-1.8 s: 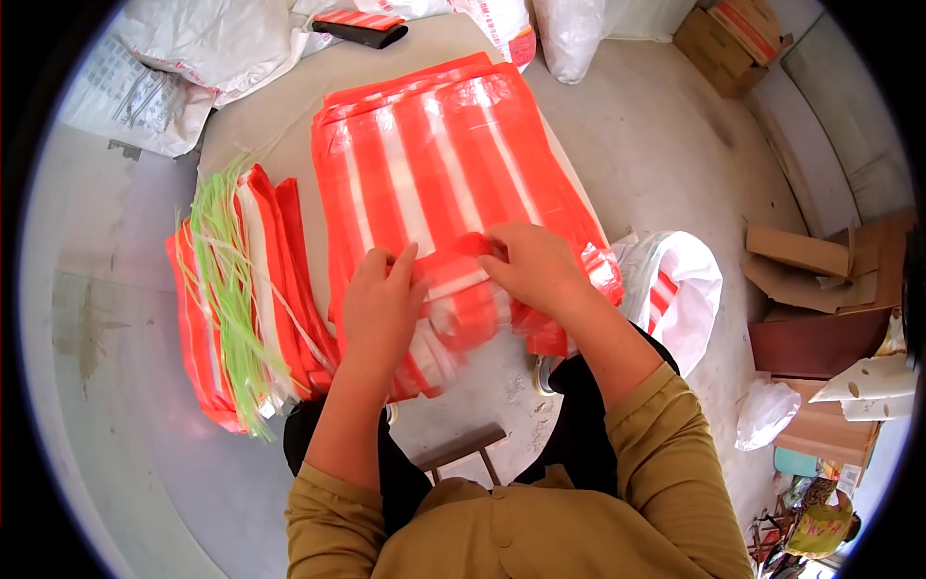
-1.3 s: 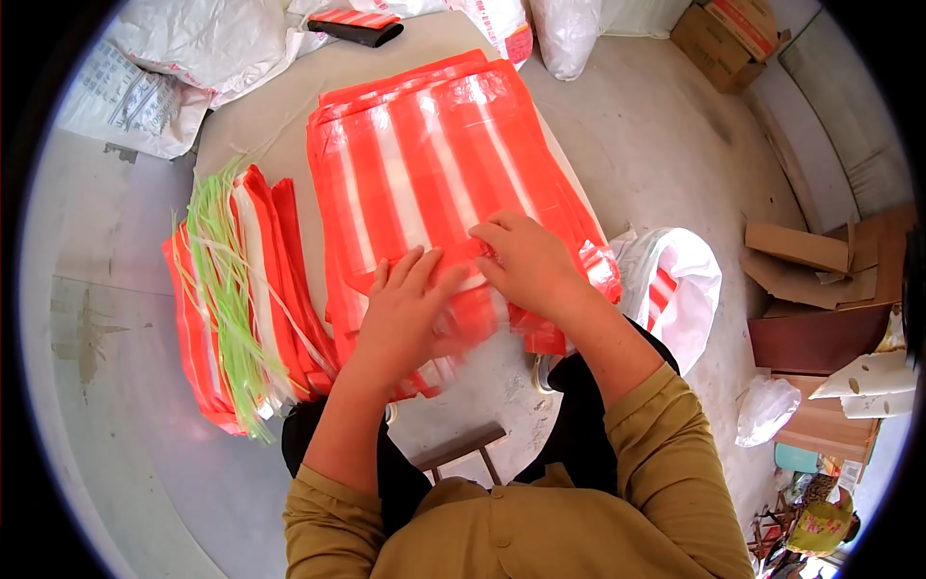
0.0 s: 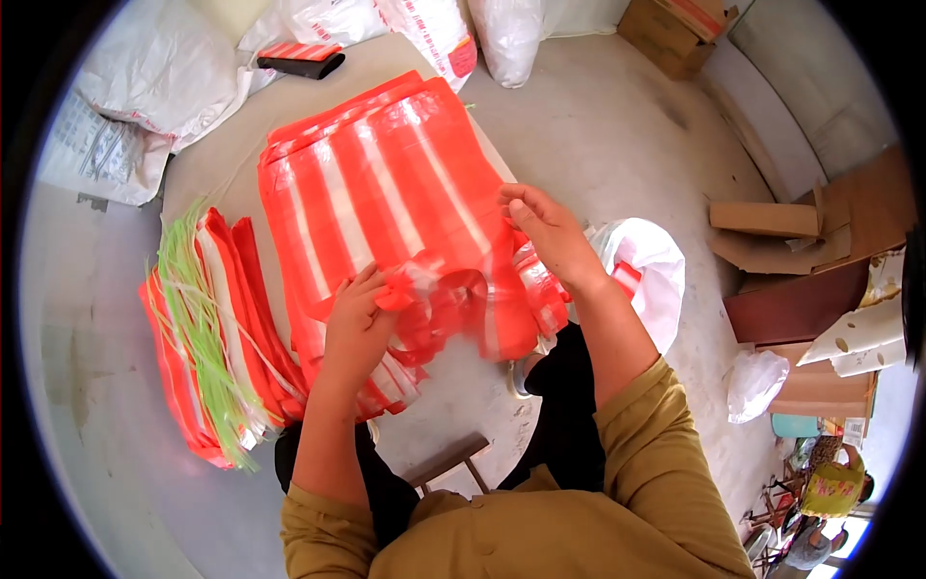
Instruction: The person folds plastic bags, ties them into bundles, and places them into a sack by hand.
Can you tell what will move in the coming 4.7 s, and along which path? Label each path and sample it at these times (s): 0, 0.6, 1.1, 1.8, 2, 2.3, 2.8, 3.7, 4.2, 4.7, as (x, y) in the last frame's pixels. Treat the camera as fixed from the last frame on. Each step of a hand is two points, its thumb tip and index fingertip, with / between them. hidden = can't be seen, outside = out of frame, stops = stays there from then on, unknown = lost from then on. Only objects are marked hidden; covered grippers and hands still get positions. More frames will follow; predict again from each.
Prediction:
red and white striped plastic bag bundle: (398, 232) (398, 225) (393, 233) (395, 234) (391, 233) (387, 238) (378, 232) stops
left hand: (386, 307)/(401, 288) (380, 295)/(386, 283) (394, 303)/(402, 291) (392, 309)/(404, 300) (390, 328)/(416, 300) (397, 338)/(425, 306) (404, 334)/(422, 310) (393, 330)/(398, 318) (396, 308)/(393, 294) (400, 314)/(394, 291)
right hand: (512, 202)/(501, 192) (513, 200)/(489, 184) (545, 228)/(490, 234) (541, 230)/(476, 239) (552, 230)/(486, 244) (485, 239)/(447, 254) (417, 255)/(405, 256) (457, 305)/(431, 291) (427, 283)/(420, 263) (439, 301)/(416, 284)

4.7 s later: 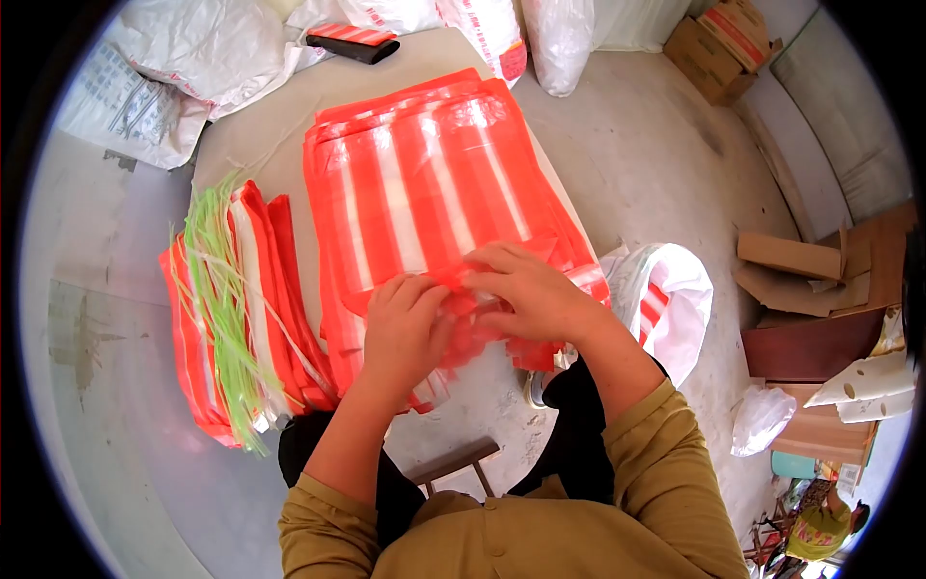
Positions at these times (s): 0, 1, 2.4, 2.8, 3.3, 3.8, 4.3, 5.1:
left hand: (445, 315)/(444, 291) (417, 305)/(430, 278) (384, 315)/(370, 315) (381, 295)/(365, 294) (364, 308)/(357, 306) (365, 295)/(355, 298) (363, 303)/(345, 298) (342, 320)/(351, 292)
right hand: (488, 307)/(467, 287) (500, 287)/(465, 265) (484, 287)/(504, 283) (512, 258)/(508, 228) (531, 259)/(543, 256) (528, 252)/(541, 258) (545, 280)/(537, 269) (557, 266)/(536, 248)

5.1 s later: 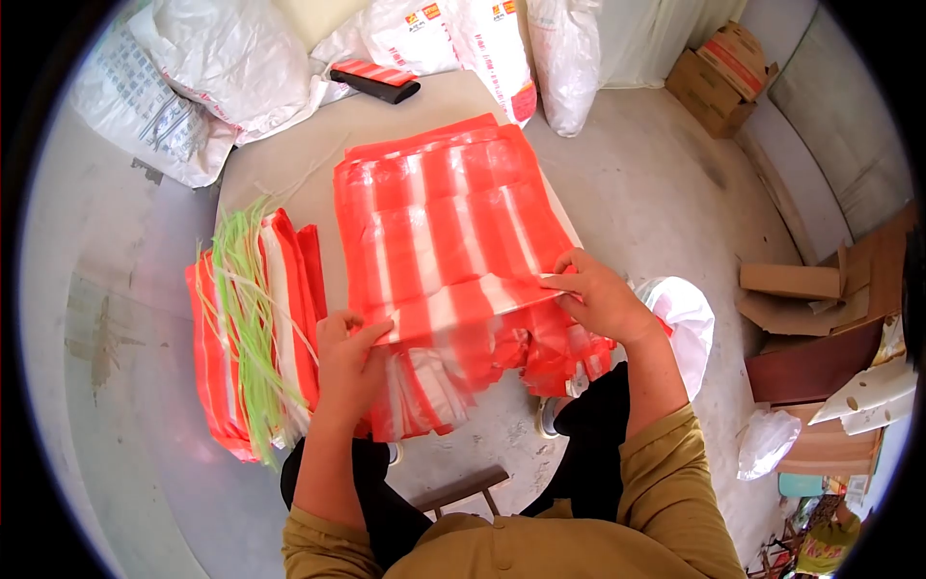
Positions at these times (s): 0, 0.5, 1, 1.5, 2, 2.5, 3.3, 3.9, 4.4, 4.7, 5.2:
red and white striped plastic bag bundle: (457, 272) (458, 289) (457, 288) (457, 287) (458, 287) (456, 278) (448, 288) (437, 291) (428, 292) (453, 277) (464, 294)
pale plastic tie string: (305, 343) (305, 343) (305, 343) (305, 343) (305, 343) (305, 343) (305, 343) (305, 343) (296, 333) (375, 286) (457, 270)
left hand: (372, 344)/(383, 318) (378, 308)/(361, 290) (384, 318)/(370, 288) (398, 346)/(408, 301) (387, 352)/(398, 316) (383, 340)/(398, 306) (368, 315)/(353, 285) (416, 330)/(404, 282) (312, 337)/(301, 339) (384, 336)/(383, 328) (434, 321)/(435, 294)
right hand: (568, 300)/(549, 283) (544, 260)/(550, 255) (529, 299)/(516, 269) (526, 301)/(502, 280) (541, 303)/(512, 268) (538, 288)/(514, 265) (529, 250)/(528, 221) (478, 307)/(469, 257) (493, 266)/(490, 226) (428, 330)/(402, 300) (494, 255)/(487, 245)

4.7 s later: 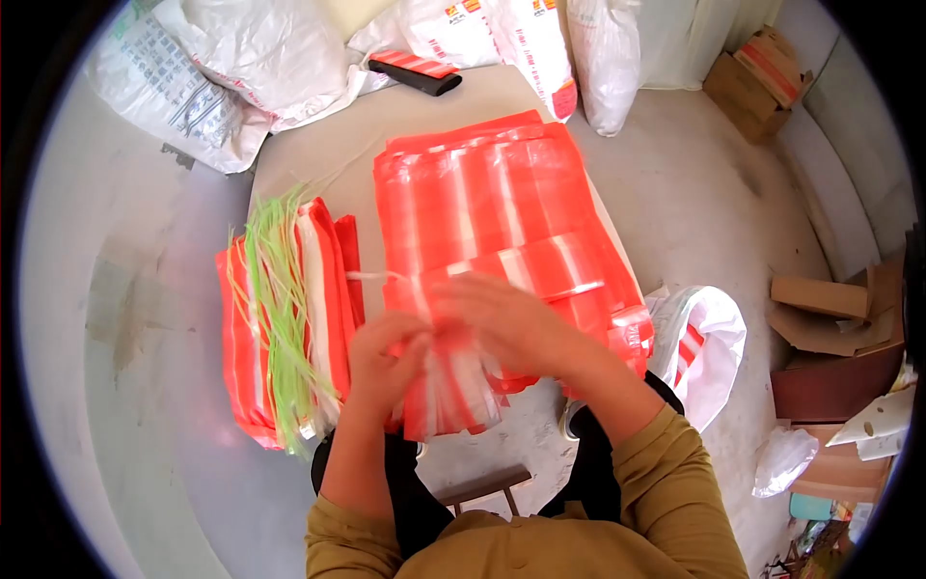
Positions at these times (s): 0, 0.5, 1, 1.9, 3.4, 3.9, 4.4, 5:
red and white striped plastic bag bundle: (499, 278) (509, 296) (521, 299) (473, 303) (491, 319) stops
pale plastic tie string: (420, 284) (506, 272) (532, 268) (521, 290) (469, 295) (456, 293) (461, 301) (468, 313)
left hand: (424, 334)/(424, 326) (475, 321)/(479, 293) (475, 307)/(490, 276) (453, 318)/(438, 292) (466, 324)/(461, 272) (466, 315)/(465, 318) (469, 311)/(468, 317) (471, 321)/(466, 312)
right hand: (471, 330)/(446, 299) (540, 257)/(534, 247) (563, 267)/(555, 267) (533, 294)/(539, 294) (475, 326)/(466, 313) (482, 315)/(473, 291) (486, 320)/(473, 304) (484, 319)/(480, 309)

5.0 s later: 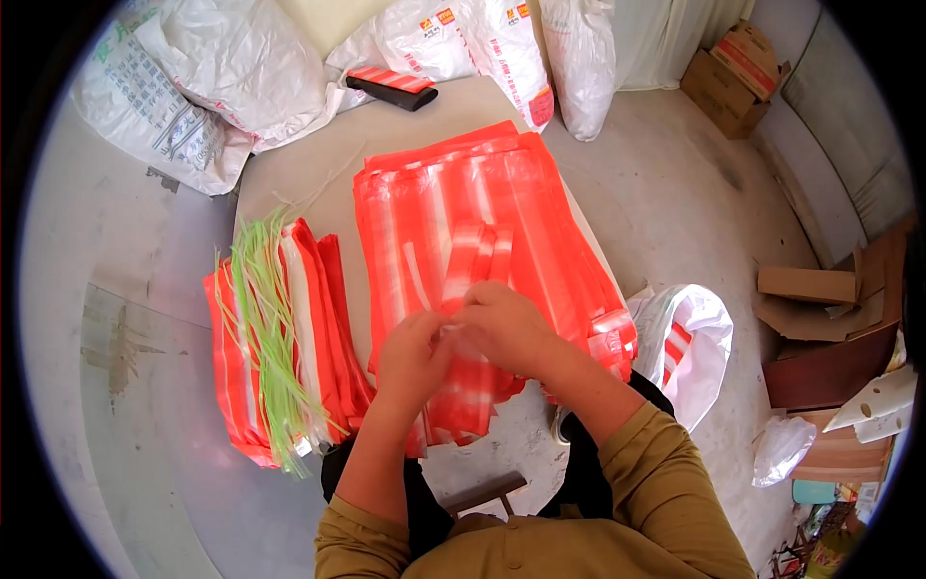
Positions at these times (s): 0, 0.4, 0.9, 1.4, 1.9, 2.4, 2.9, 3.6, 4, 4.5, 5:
pale plastic tie string: (447, 327) (453, 327) (454, 326) (458, 327) (466, 331) (457, 329) (457, 333) (462, 326) stops
left hand: (453, 334)/(447, 326) (453, 329)/(450, 332) (447, 326)/(450, 328) (437, 326)/(426, 327) (448, 326)/(433, 330) (450, 334)/(439, 335) (467, 362)/(467, 330) (456, 325)/(455, 330) stops
right hand: (465, 332)/(461, 322) (474, 334)/(467, 328) (472, 334)/(478, 323) (494, 338)/(500, 336) (491, 345)/(500, 342) (467, 338)/(478, 341) (464, 338)/(464, 328) (472, 335)/(471, 328) (471, 330)/(465, 318) (467, 332)/(461, 308) (466, 338)/(465, 332)

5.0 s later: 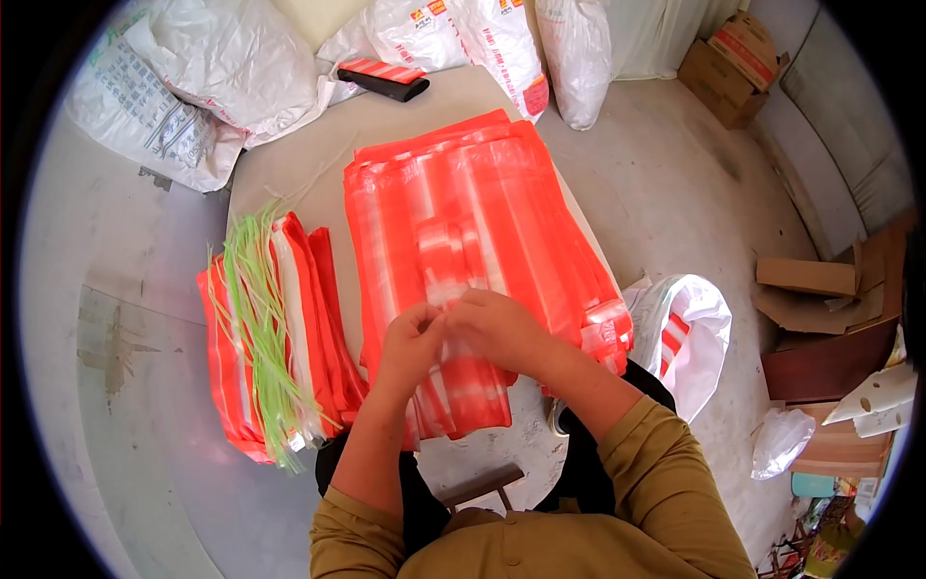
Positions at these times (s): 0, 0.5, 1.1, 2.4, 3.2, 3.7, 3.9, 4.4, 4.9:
red and white striped plastic bag bundle: (462, 324) (461, 327) (413, 315) (396, 329) (393, 348) (689, 309) (773, 335) (658, 366) (669, 363)
pale plastic tie string: (447, 316) (453, 324) (426, 332) (415, 347) (417, 370) (703, 356) (770, 363) (653, 375) (668, 365)
left hand: (445, 315)/(445, 326) (429, 313)/(420, 303) (400, 319)/(410, 300) (358, 306)/(366, 284) (308, 309)/(332, 286) (296, 305)/(318, 284) (304, 309)/(325, 292) (278, 342)/(298, 323) (283, 359)/(313, 343)
right hand: (457, 330)/(455, 323) (479, 319)/(483, 293) (445, 324)/(454, 281) (440, 338)/(450, 344) (441, 395)/(428, 341) (713, 384)/(717, 328) (765, 385)/(776, 344) (637, 396)/(643, 386) (645, 397)/(658, 374)

